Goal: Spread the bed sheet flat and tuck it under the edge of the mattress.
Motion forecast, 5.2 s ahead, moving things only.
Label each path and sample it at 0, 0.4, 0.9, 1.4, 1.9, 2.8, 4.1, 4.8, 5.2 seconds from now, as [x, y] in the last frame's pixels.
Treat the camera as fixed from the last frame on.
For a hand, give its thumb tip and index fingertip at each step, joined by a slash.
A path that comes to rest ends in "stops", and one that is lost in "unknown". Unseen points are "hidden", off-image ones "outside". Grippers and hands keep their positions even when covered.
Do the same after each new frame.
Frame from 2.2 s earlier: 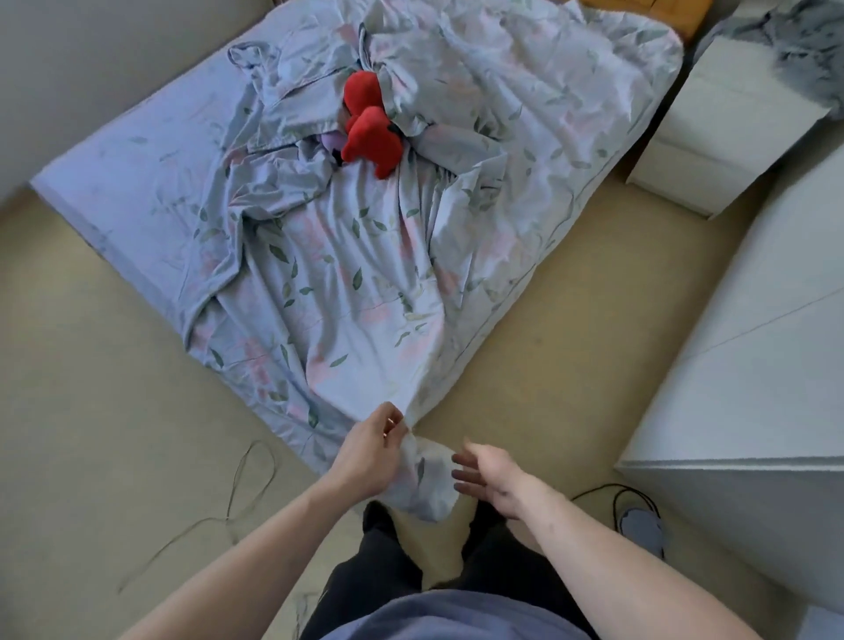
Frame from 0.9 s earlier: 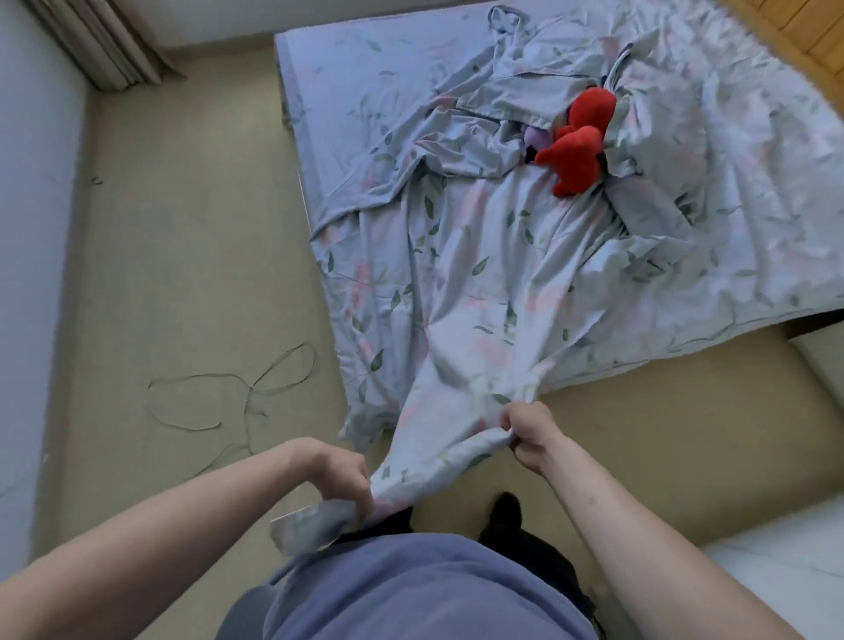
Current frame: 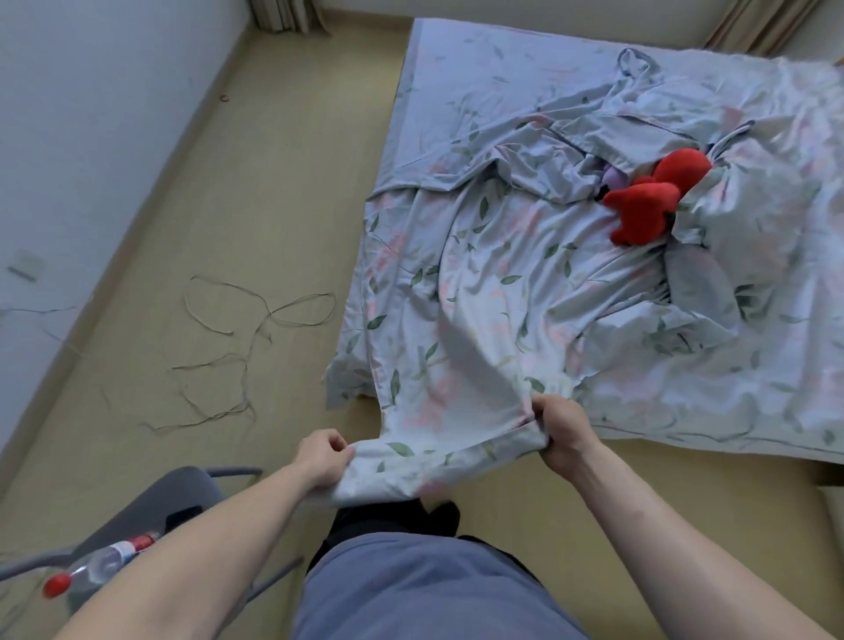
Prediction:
floral bed sheet: [494, 290] [486, 297] [509, 275] [527, 262] [539, 269] [593, 243] [709, 262] [697, 244] [681, 248]
left hand: [350, 442]/[343, 454] [253, 469]/[242, 459] [441, 440]/[455, 430] [435, 409]/[443, 410] [375, 377]/[368, 387] [593, 379]/[609, 377] [737, 375]/[742, 378] [734, 341]/[708, 353] [658, 351]/[657, 361]
right hand: [523, 421]/[512, 414] [486, 447]/[478, 428] [483, 438]/[477, 427] [478, 427]/[481, 407] [632, 422]/[621, 428] [644, 419]/[652, 411] [813, 409]/[829, 409] [790, 352]/[800, 365] [807, 375]/[823, 386]

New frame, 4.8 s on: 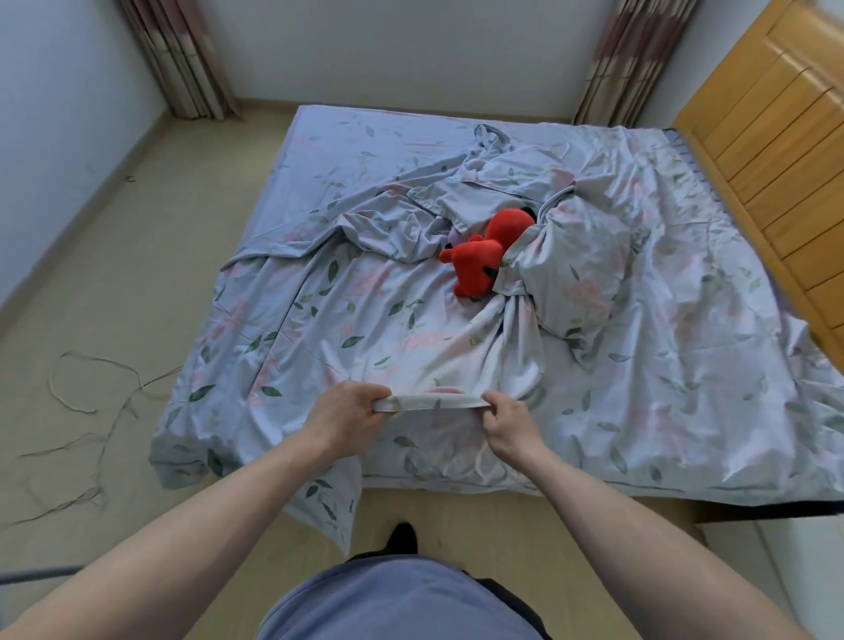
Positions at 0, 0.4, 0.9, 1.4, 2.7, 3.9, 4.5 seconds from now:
floral bed sheet: [363, 310] [364, 313] [374, 309] [419, 306] [491, 304] [547, 296] [532, 276]
left hand: [392, 402]/[366, 416] [364, 414]/[366, 424] [471, 406]/[480, 411] [451, 378]/[444, 399] [608, 393]/[595, 400] [721, 390]/[691, 361] [668, 332]/[682, 342]
right hand: [483, 406]/[484, 419] [474, 430]/[492, 440] [488, 433]/[501, 435] [543, 428]/[564, 418] [702, 366]/[696, 368] [715, 355]/[720, 353] [712, 388]/[709, 391]

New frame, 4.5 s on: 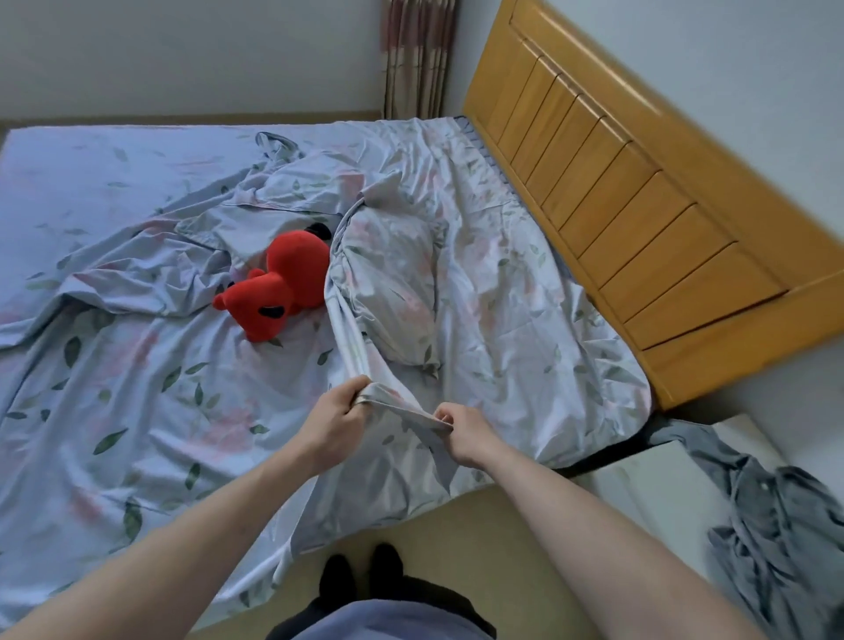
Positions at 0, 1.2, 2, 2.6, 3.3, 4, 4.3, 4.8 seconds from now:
floral bed sheet: [178, 376] [264, 322] [266, 361] [300, 319] [380, 279] [399, 287] [426, 328] [417, 358]
floral pillow: [392, 284] [392, 284] [372, 296] [449, 256] [493, 206] [480, 244] stops
left hand: [365, 396]/[369, 412] [387, 366]/[396, 363] [357, 380]/[357, 378] [373, 353]/[365, 355] [430, 272]/[435, 287] [524, 319]/[513, 320] [488, 404]/[492, 400] [526, 403]/[530, 399]
right hand: [441, 430]/[437, 435] [459, 363]/[458, 361] [384, 326]/[414, 335] [483, 209]/[477, 201] [534, 185]/[539, 188] [541, 301]/[548, 294] [592, 318]/[598, 316] [616, 412]/[571, 369]

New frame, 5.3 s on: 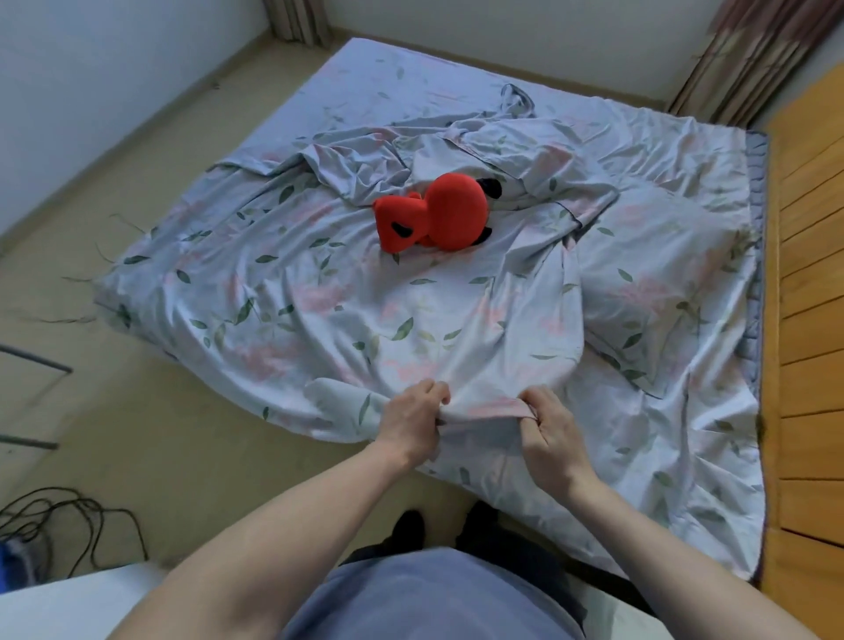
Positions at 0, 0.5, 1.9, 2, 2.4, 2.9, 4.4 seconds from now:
floral bed sheet: [363, 297] [345, 308] [324, 312] [320, 312] [324, 309] [317, 309] [442, 337]
left hand: [424, 417]/[443, 400] [362, 422]/[375, 418] [412, 472]/[414, 454] [410, 451]/[406, 450] [413, 439]/[385, 450] [404, 408]/[381, 431] [543, 504]/[520, 503]
right hand: [524, 411]/[521, 421] [570, 457]/[568, 465] [422, 426]/[437, 449] [434, 425]/[442, 447] [391, 480]/[431, 452] [505, 446]/[501, 460] [753, 514]/[742, 520]

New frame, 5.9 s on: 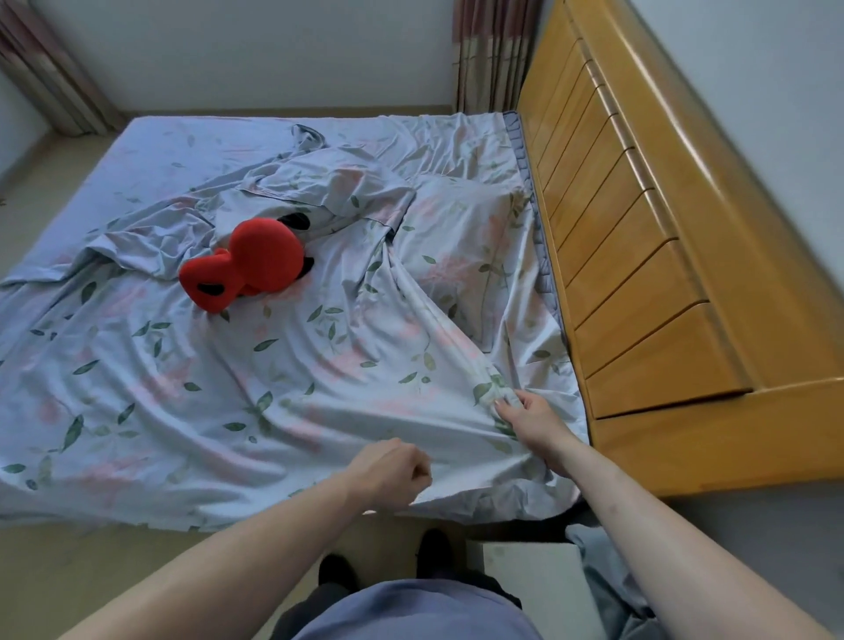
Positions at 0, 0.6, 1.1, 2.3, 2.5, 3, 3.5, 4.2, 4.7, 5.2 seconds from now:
floral bed sheet: [244, 376] [374, 341] [434, 387] [469, 442] [467, 446] [462, 472] [457, 445] [456, 439] [467, 453] [465, 459]
left hand: [426, 470]/[418, 481] [476, 355]/[507, 363] [510, 377]/[499, 375] [542, 453]/[546, 445] [544, 479]/[562, 470] [571, 513]/[555, 497] [528, 465]/[538, 454] [532, 443]/[527, 432] [565, 507]/[555, 498] [568, 506]/[562, 494]
right hand: [493, 401]/[487, 404] [523, 445]/[541, 462] [548, 487]/[553, 490] [512, 506]/[521, 537] [481, 520]/[483, 532] [458, 563]/[449, 554] [460, 530]/[469, 550] [474, 512]/[468, 504] [472, 518]/[470, 520] [461, 545]/[460, 547]

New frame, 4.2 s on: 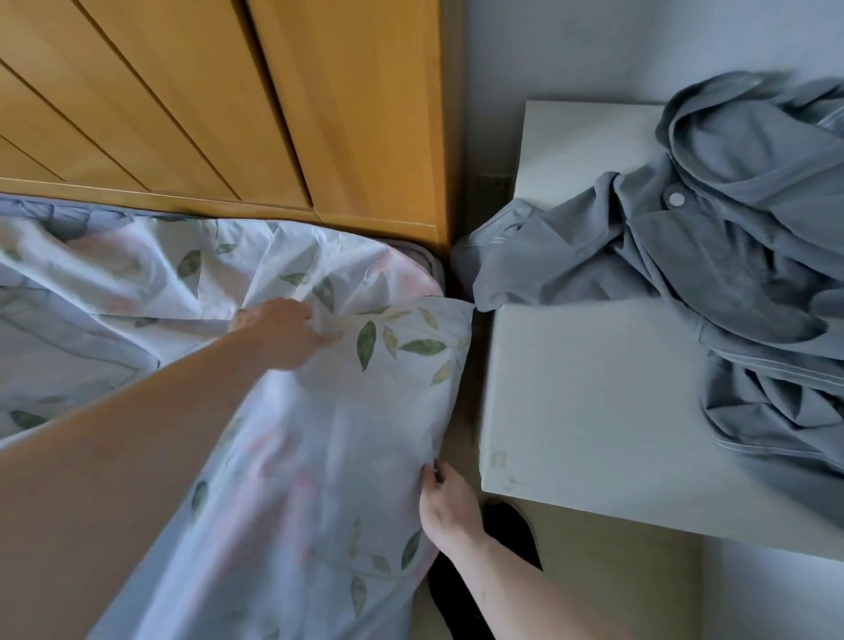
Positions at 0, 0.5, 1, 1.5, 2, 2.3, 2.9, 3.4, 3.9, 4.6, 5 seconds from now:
floral bed sheet: [290, 482] [324, 459] [337, 461] [277, 478] [225, 518] [189, 551] outside outside outside outside outside
left hand: [329, 331]/[311, 333] [442, 305]/[425, 319] [441, 300]/[422, 303] [317, 286]/[314, 302] [354, 564]/[342, 510] [349, 629]/[297, 557] outside outside outside outside outside
right hand: [429, 459]/[418, 462] [440, 457]/[444, 455] [476, 481]/[479, 479] [409, 528]/[407, 544] [476, 532]/[471, 551] [450, 601]/[451, 584] outside outside outside outside outside

